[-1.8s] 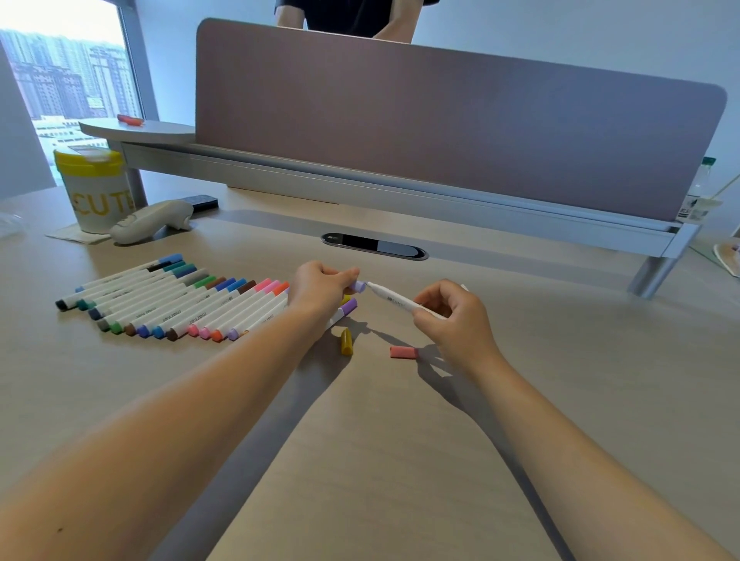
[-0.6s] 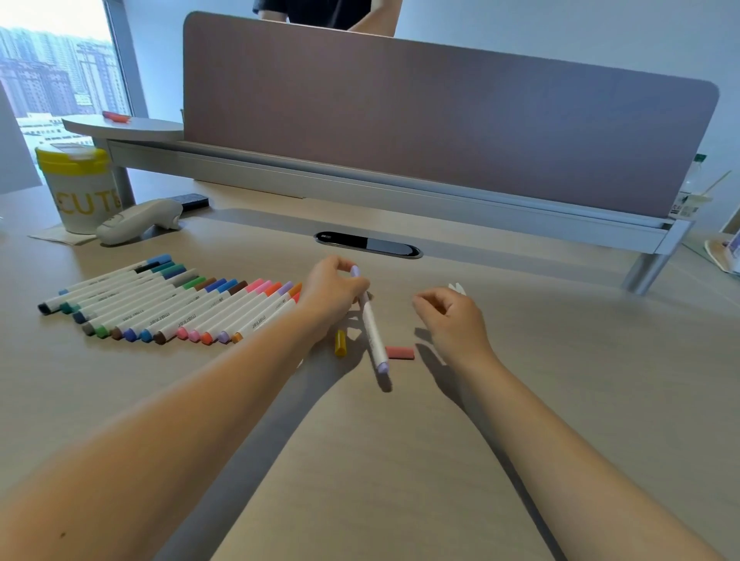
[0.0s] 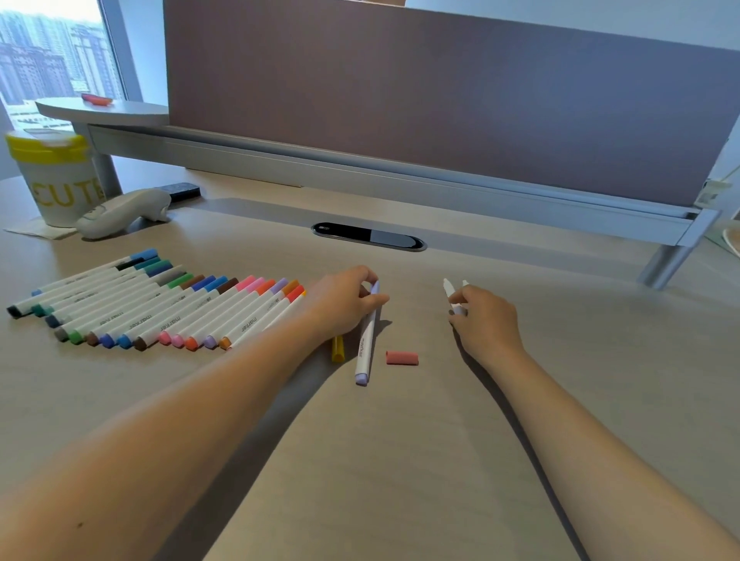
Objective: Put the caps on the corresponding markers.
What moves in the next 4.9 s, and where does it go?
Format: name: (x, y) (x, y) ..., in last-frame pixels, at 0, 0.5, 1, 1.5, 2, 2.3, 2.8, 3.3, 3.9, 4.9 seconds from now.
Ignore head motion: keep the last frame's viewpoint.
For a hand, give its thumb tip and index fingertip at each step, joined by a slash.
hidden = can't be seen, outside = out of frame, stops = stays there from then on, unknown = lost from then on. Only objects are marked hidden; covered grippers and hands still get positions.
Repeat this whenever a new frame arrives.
lavender marker cap: (375, 288) (375, 305) stops
yellow marker: (452, 296) (426, 298) (413, 305) (404, 312) (399, 312) (398, 307) (339, 325) (349, 305) hidden hidden
yellow marker cap: (338, 348) (338, 348) (337, 338) (339, 300) (357, 292) (360, 287) (359, 276) (363, 297) hidden hidden
dusty pink marker: (466, 283) (466, 283) (466, 283) (466, 283) (466, 283) (466, 283) (447, 299) (433, 310) (453, 324) (436, 331)
dusty pink marker cap: (402, 359) (402, 359) (402, 359) (402, 359) (402, 359) (402, 359) (402, 359) (402, 359) (408, 358) (391, 309)
left hand: (389, 288)/(376, 274) (362, 304)/(359, 288) (346, 344)/(344, 327) (339, 272)/(333, 279) (351, 268)/(347, 280) (359, 264)/(351, 274) (357, 277)/(360, 252) (364, 289)/(364, 275) (409, 348)/(399, 336) (395, 281)/(387, 294)
right hand: (461, 307)/(454, 296) (438, 309)/(431, 308) (424, 315)/(416, 315) (410, 311)/(407, 313) (391, 306)/(397, 307) (389, 301)/(394, 304) (442, 304)/(448, 282) (451, 315)/(444, 296) (456, 337)/(445, 320) (438, 331)/(428, 323)

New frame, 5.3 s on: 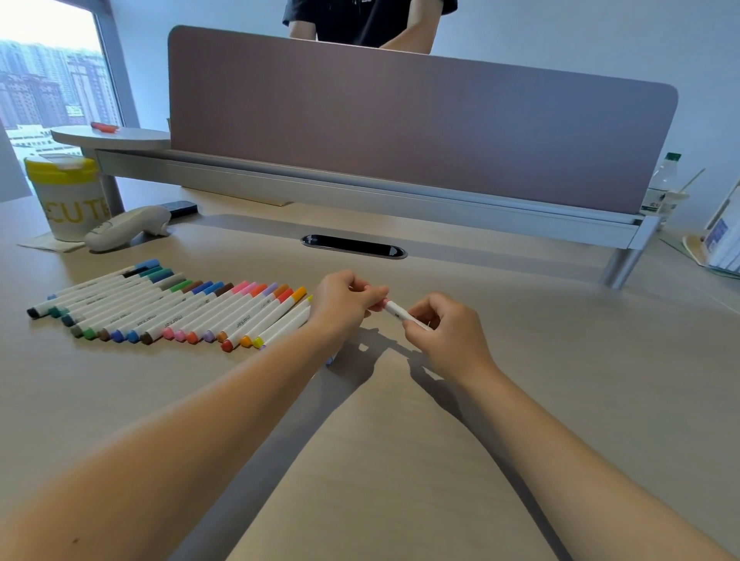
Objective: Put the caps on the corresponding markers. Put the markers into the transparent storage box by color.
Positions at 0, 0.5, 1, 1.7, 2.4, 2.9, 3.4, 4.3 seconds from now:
dusty pink marker: (407, 317) (381, 327) (352, 355) (367, 336) stops
dusty pink marker cap: (380, 302) (372, 271) (376, 290) (381, 314) stops
transparent storage box: outside outside outside outside outside outside outside (148, 383)
left hand: (384, 282)/(375, 292) (380, 270)/(377, 262) (385, 306)/(378, 283) outside outside outside outside outside
right hand: (401, 314)/(404, 318) (404, 295)/(399, 293) (438, 328)/(441, 322) (42, 327)/(59, 307) outside outside outside (143, 459)/(175, 469)

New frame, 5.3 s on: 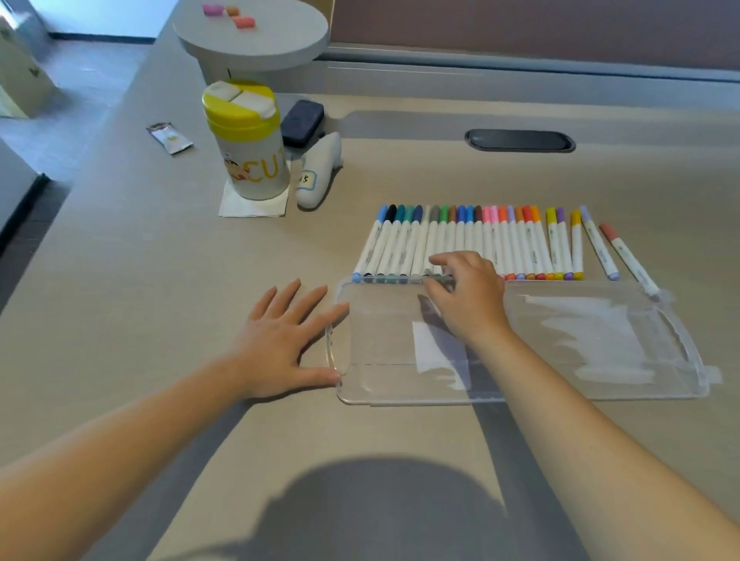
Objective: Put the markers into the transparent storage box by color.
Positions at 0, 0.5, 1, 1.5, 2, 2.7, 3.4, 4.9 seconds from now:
black marker: (379, 243) (371, 237) (377, 217) (372, 300) (335, 340) (318, 336) stops
gray marker: (431, 236) (431, 236) (431, 236) (431, 236) (431, 236) (431, 236) (433, 219) (340, 347)
left hand: (343, 377)/(346, 294) (346, 372)/(350, 295) (344, 372)/(349, 300) (338, 379)/(350, 295) (338, 377)/(350, 296) (377, 359)/(361, 278) (370, 361)/(366, 281) (391, 357)/(379, 280)
right hand: (426, 271)/(427, 251) (360, 245)/(385, 240) (387, 233)/(387, 247) (384, 305)/(381, 303) (356, 340)/(369, 347) (433, 249)/(438, 243) (431, 238)/(440, 243) (422, 256)/(417, 237)

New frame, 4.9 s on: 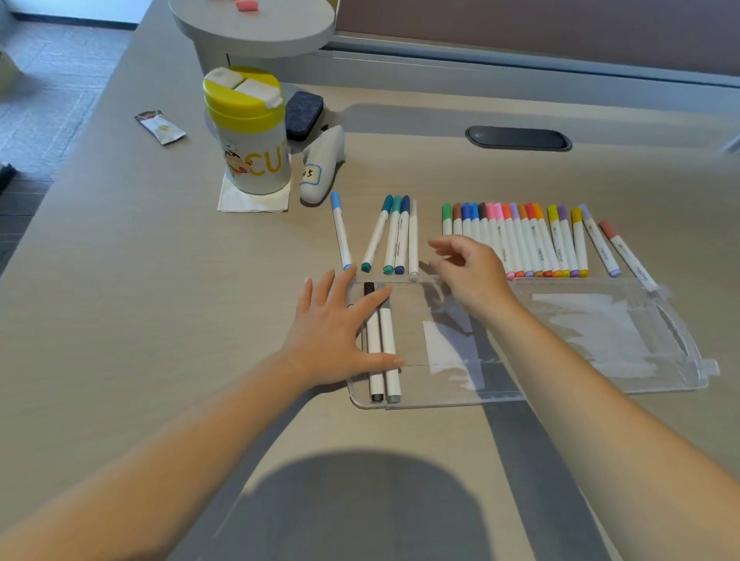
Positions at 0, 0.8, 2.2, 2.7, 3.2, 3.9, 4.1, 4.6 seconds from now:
white marker: (414, 238) (438, 217) (363, 343) stops
dark brown marker: (484, 226) (484, 226) (484, 226) (466, 229) (405, 266) (373, 351) (364, 345) (364, 345)
light brown marker: (457, 220) (457, 220) (457, 220) (457, 220) (457, 220) (457, 220) (457, 220) (434, 223)
left hand: (406, 356)/(388, 277) (372, 363)/(364, 281) (387, 371)/(374, 282) (384, 366)/(374, 281) (380, 367)/(372, 281) (375, 359)/(354, 279) (400, 362)/(378, 275) (391, 359)/(383, 276)
right hand: (433, 253)/(427, 233) (422, 240)/(432, 210) (476, 241)/(481, 229) (457, 245)/(482, 233) (411, 256)/(404, 262) (371, 325)/(389, 319) (422, 265)/(429, 262) (432, 242)/(445, 225)

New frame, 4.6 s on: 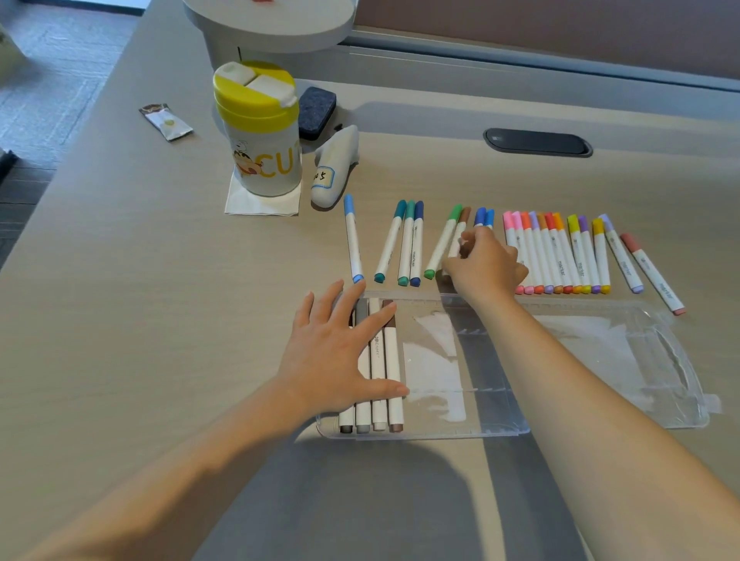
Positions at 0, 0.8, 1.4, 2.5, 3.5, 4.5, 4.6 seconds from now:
light brown marker: (458, 238) (447, 259) (403, 375) (376, 372) stops
navy blue marker: (416, 244) (416, 244) (416, 244) (416, 244) (445, 269) (390, 369) (390, 369)
left hand: (407, 382)/(397, 289) (409, 380)/(395, 292) (365, 376)/(361, 292) (397, 389)/(379, 295) (397, 388)/(379, 294) (411, 395)/(396, 300) (405, 388)/(398, 298)
right hand: (447, 252)/(461, 235) (443, 267)/(431, 259) (390, 359)/(395, 360) (423, 253)/(439, 244) (432, 264)/(431, 267) (462, 271)/(474, 259) (470, 260)/(484, 247)

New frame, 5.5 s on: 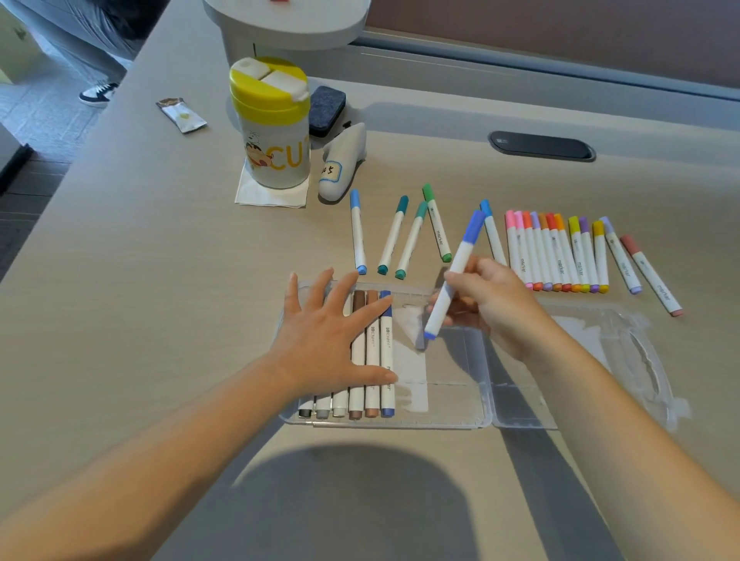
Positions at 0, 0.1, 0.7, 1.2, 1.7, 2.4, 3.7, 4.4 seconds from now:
royal blue marker: (454, 274) (432, 311) (401, 356) (338, 356) stops
bright blue marker: (493, 232) (493, 232) (493, 232) (493, 232) (485, 229) (370, 353) (352, 355) (352, 355)
light blue marker: (357, 232) (357, 232) (357, 232) (357, 232) (357, 232) (357, 232) (368, 222) (412, 288)
left hand: (398, 367)/(391, 283) (395, 360)/(380, 277) (390, 356)/(381, 277) (424, 377)/(411, 280) (418, 374)/(410, 281) (351, 364)/(332, 275) (359, 374)/(357, 278) (376, 376)/(361, 277)
right hand: (441, 273)/(439, 274) (421, 299)/(418, 308) (398, 337)/(413, 331) (479, 241)/(503, 214) (490, 244)/(511, 212) (357, 339)/(367, 334) (360, 244)/(368, 236) (399, 284)/(401, 287)

